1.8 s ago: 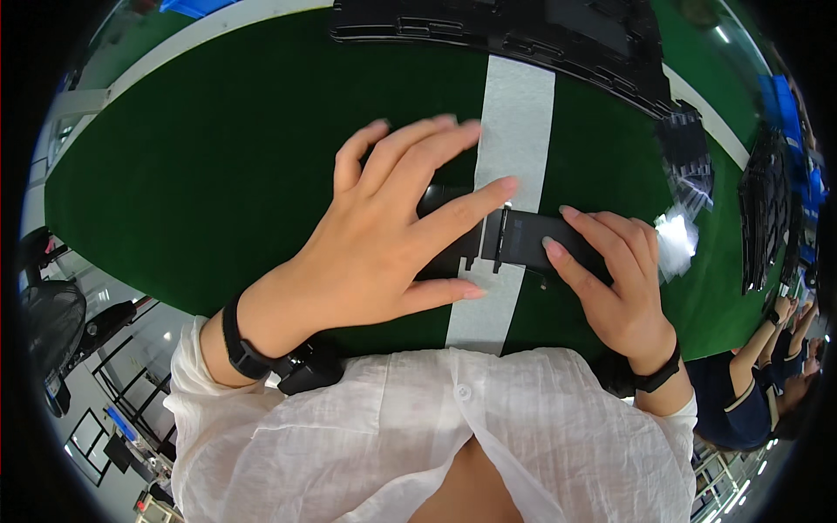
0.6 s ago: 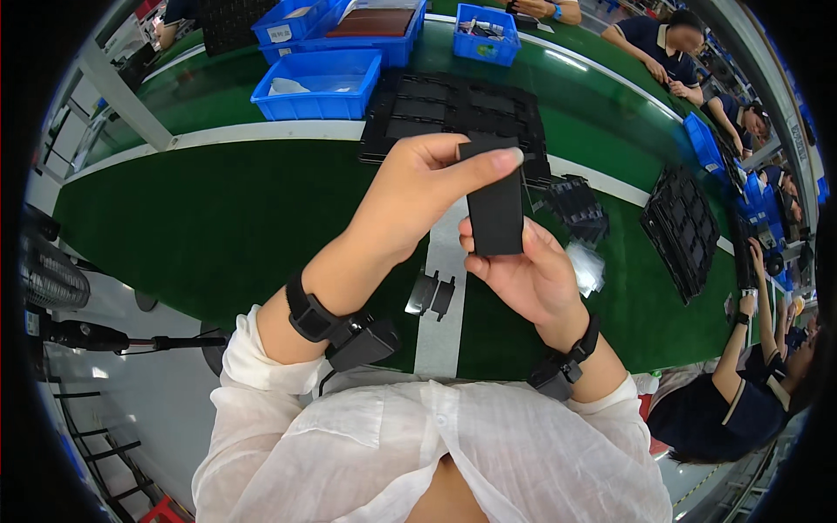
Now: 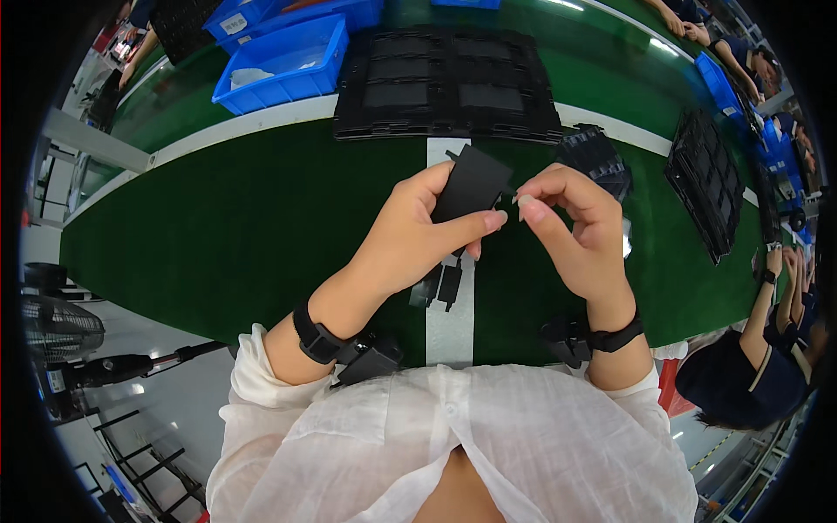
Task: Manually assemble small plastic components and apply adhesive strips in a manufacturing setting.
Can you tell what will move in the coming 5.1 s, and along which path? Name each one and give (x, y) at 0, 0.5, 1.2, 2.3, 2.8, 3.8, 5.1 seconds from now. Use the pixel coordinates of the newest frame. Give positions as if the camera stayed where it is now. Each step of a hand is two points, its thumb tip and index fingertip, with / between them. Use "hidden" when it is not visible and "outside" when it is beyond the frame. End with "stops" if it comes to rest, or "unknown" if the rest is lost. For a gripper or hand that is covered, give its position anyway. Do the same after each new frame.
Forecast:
black rectangular battery: (468, 196) (478, 215) (480, 231) (478, 181) (474, 202) (487, 194) (495, 195)
left hand: (500, 216)/(492, 198) (500, 234)/(504, 217) (497, 269)/(505, 240) (466, 169)/(469, 143) (469, 189)/(451, 101) (495, 204)/(510, 168) (477, 219)/(497, 153)
right hand: (523, 203)/(521, 197) (524, 212)/(518, 212) (523, 238)/(523, 241) (496, 196)/(487, 220) (512, 199)/(481, 202) (524, 189)/(526, 195) (520, 201)/(521, 194)

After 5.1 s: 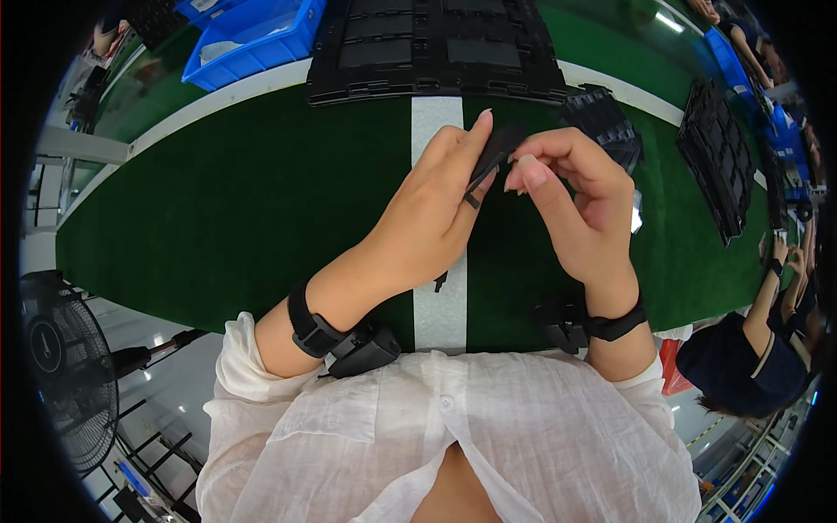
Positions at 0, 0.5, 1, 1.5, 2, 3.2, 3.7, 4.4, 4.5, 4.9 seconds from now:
black rectangular battery: (492, 160) (488, 164) (492, 192) (495, 183) (484, 178) (497, 176) (473, 196) (503, 155) (530, 145) (581, 138)
clear backing sheet with black adhesive strips: (439, 280) (439, 280) (439, 280) (439, 280) (439, 280) (439, 280) (439, 280) (439, 280) (439, 280) (439, 233)
left hand: (472, 186)/(494, 112) (497, 187)/(510, 145) (475, 168)/(489, 160) (474, 153)/(473, 162) (472, 156)/(503, 117) (503, 236)/(497, 107) (468, 152)/(434, 171) (398, 121)/(425, 112) (419, 223)/(438, 174) (434, 256)/(456, 206)
right hand: (521, 166)/(521, 159) (497, 176)/(497, 179) (491, 181)/(502, 200) (490, 178)/(485, 181) (495, 188)/(469, 188) (504, 178)/(483, 185) (478, 205)/(465, 213) (563, 172)/(487, 172) (586, 168)/(506, 161) (605, 153)/(566, 156)

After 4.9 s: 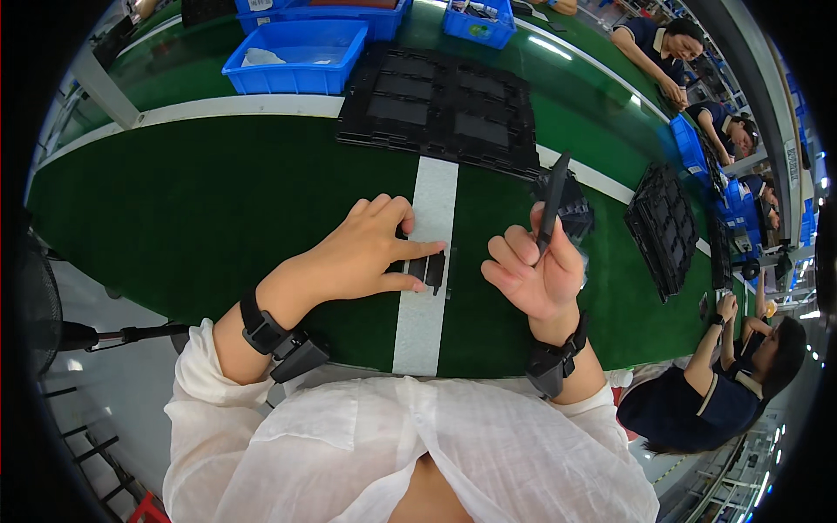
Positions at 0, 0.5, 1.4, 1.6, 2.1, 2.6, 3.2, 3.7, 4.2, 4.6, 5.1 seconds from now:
black rectangular battery: (553, 203) (532, 186) (494, 115) (484, 102) stops
black rectangular battery: (483, 84) (483, 84) (483, 84) (483, 84) (483, 84) (483, 84) (483, 84) (483, 84) (482, 81) (486, 75) (466, 196)
clear backing sheet with black adhesive strips: (425, 268) (434, 256) (437, 235) (437, 231) (425, 188) (428, 218) (426, 249) (422, 257) stops
clear release film piece: hidden hidden hidden hidden (452, 184) (455, 218) (561, 260) (560, 265) hidden hidden hidden
left hand: (411, 291)/(437, 251) (418, 277)/(438, 235) (442, 255)/(453, 210) (444, 253)/(452, 211) (443, 214)/(442, 161) (441, 208)/(440, 147) (420, 241)/(419, 175) (419, 241)/(419, 179) (427, 245)/(424, 184) (423, 245)/(425, 181) (457, 195)/(460, 142)
right hand: (567, 218)/(540, 216) (537, 241)/(542, 191) (512, 126)/(517, 100) (503, 114)/(505, 90) (471, 175)/(471, 166) (464, 201)/(472, 183) (563, 267)/(574, 251) (562, 214)/(571, 220) (497, 75)/(511, 82) (500, 68)/(508, 86) (466, 224)/(456, 220)

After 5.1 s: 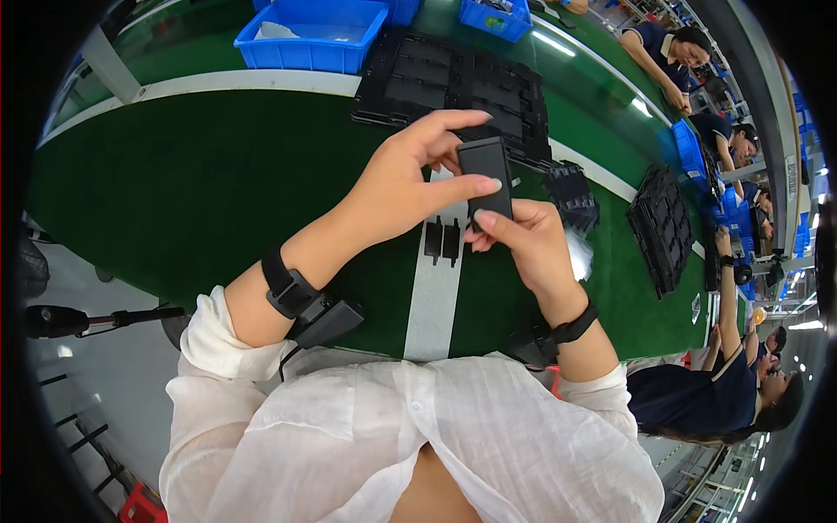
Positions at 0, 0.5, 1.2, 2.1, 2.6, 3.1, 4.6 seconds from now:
black rectangular battery: (487, 180) (489, 208) (474, 220) (474, 217) (489, 211) (490, 221) (503, 221)
left hand: (478, 180)/(482, 128) (488, 205)/(493, 163) (478, 220)/(475, 203) (471, 211)/(487, 170) (471, 200)/(494, 165) (467, 176)/(494, 170) (439, 213)/(455, 180)
right hand: (482, 209)/(471, 205) (508, 204)/(511, 162) (492, 219)/(496, 181) (476, 239)/(501, 165) (491, 229)/(515, 163) (489, 238)/(505, 169) (537, 233)/(484, 222)

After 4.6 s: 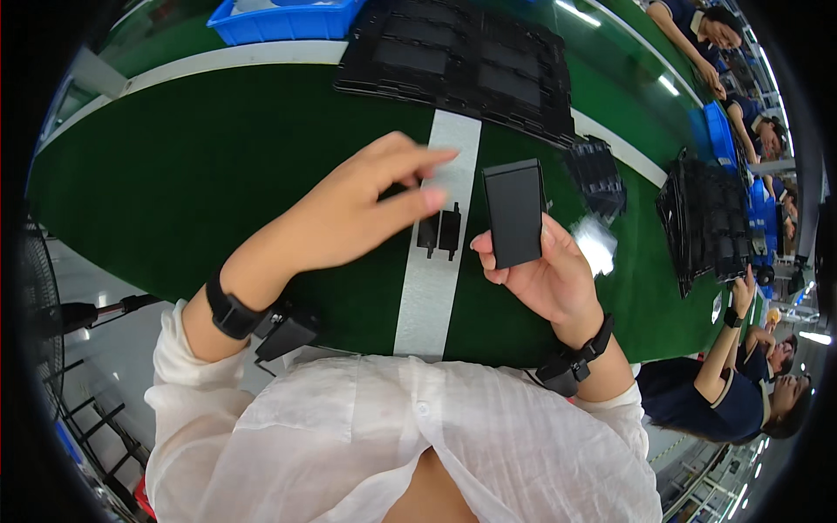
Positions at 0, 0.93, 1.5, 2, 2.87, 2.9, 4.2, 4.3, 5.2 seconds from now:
black rectangular battery: (515, 214) (493, 242) (492, 243) (493, 243) (494, 243) (494, 243) (504, 152) (490, 151) (485, 165)
left hand: (439, 200)/(461, 158) (412, 255)/(445, 207) (414, 255)/(447, 208) (415, 258)/(448, 208) (413, 257)/(447, 207) (413, 257)/(447, 207) (461, 79)/(476, 114) (493, 86)/(477, 124) (513, 198)/(506, 172)
right hand: (556, 226)/(494, 208) (508, 268)/(496, 241) (508, 267)/(497, 242) (509, 267)/(498, 242) (512, 268)/(498, 243) (512, 268)/(497, 243) (554, 175)/(489, 160) (538, 174)/(477, 160) (540, 190)/(536, 180)

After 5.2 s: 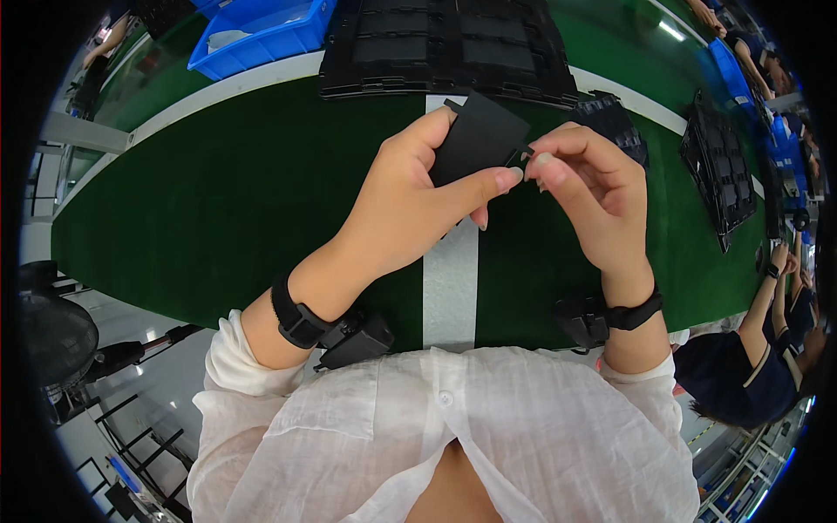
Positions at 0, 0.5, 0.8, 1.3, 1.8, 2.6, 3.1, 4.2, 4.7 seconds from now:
black rectangular battery: (476, 148) (480, 165) (495, 196) (493, 198) (490, 182) (485, 223) (483, 214) (460, 144) (462, 130)
left hand: (512, 177)/(500, 150) (509, 195)/(503, 170) (516, 247)/(518, 209) (512, 241)/(529, 201) (509, 225)/(516, 189) (497, 275)/(509, 234) (488, 260)/(511, 227) (484, 143)/(497, 140) (453, 102)/(478, 106)
right hand: (540, 163)/(534, 153) (536, 178)/(533, 180) (532, 185)/(532, 185) (544, 206)/(540, 201) (534, 207)/(545, 206) (503, 255)/(526, 242) (522, 225)/(522, 226) (534, 146)/(526, 151) (491, 174)/(475, 186)

